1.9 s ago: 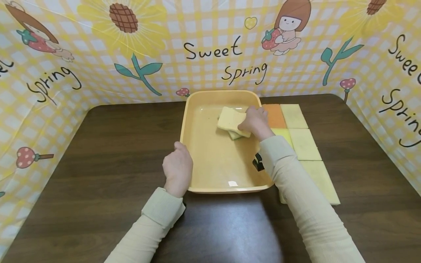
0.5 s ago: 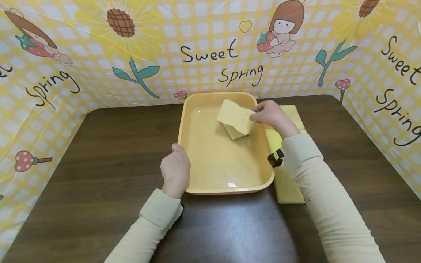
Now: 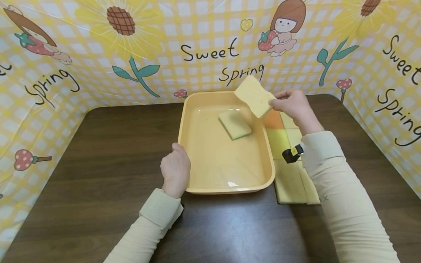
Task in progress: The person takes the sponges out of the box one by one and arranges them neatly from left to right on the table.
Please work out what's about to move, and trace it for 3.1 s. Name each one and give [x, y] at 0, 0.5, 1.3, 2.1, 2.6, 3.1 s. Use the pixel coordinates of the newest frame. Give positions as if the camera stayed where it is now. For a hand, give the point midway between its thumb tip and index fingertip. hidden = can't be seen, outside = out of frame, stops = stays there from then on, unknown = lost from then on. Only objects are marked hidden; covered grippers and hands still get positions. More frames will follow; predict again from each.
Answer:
thick yellow wavy-edged sponge: [255, 96] [276, 88] hidden [316, 109] [315, 113] [314, 115]
right hand: [264, 101] [282, 95] unknown

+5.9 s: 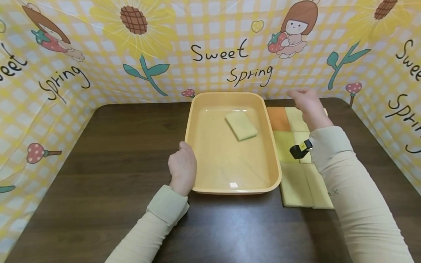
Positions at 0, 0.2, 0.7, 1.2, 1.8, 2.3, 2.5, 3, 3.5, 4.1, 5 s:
right hand: [282, 90] [272, 91] [249, 104] [238, 117] [240, 124] [241, 130] [240, 130] [238, 134] [237, 133] [236, 132] [237, 128]

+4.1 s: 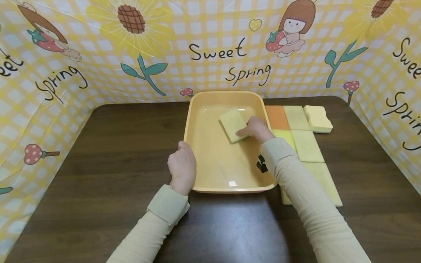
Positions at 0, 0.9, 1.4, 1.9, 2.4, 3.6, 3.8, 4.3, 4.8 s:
flat pale yellow-green sponge: [234, 126] [232, 122] [233, 116] [240, 106] [248, 102] [276, 106] [281, 108] [294, 111] [305, 116]
right hand: [235, 131] [236, 127] [234, 119] [241, 110] [250, 107] [277, 111] [282, 112] [294, 116] [308, 121]

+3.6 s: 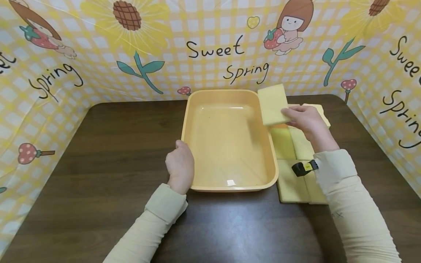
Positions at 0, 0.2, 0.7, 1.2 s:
flat pale yellow-green sponge: [274, 104] [279, 106] [292, 109] [303, 115]
right hand: [275, 109] [280, 111] [292, 114] [306, 119]

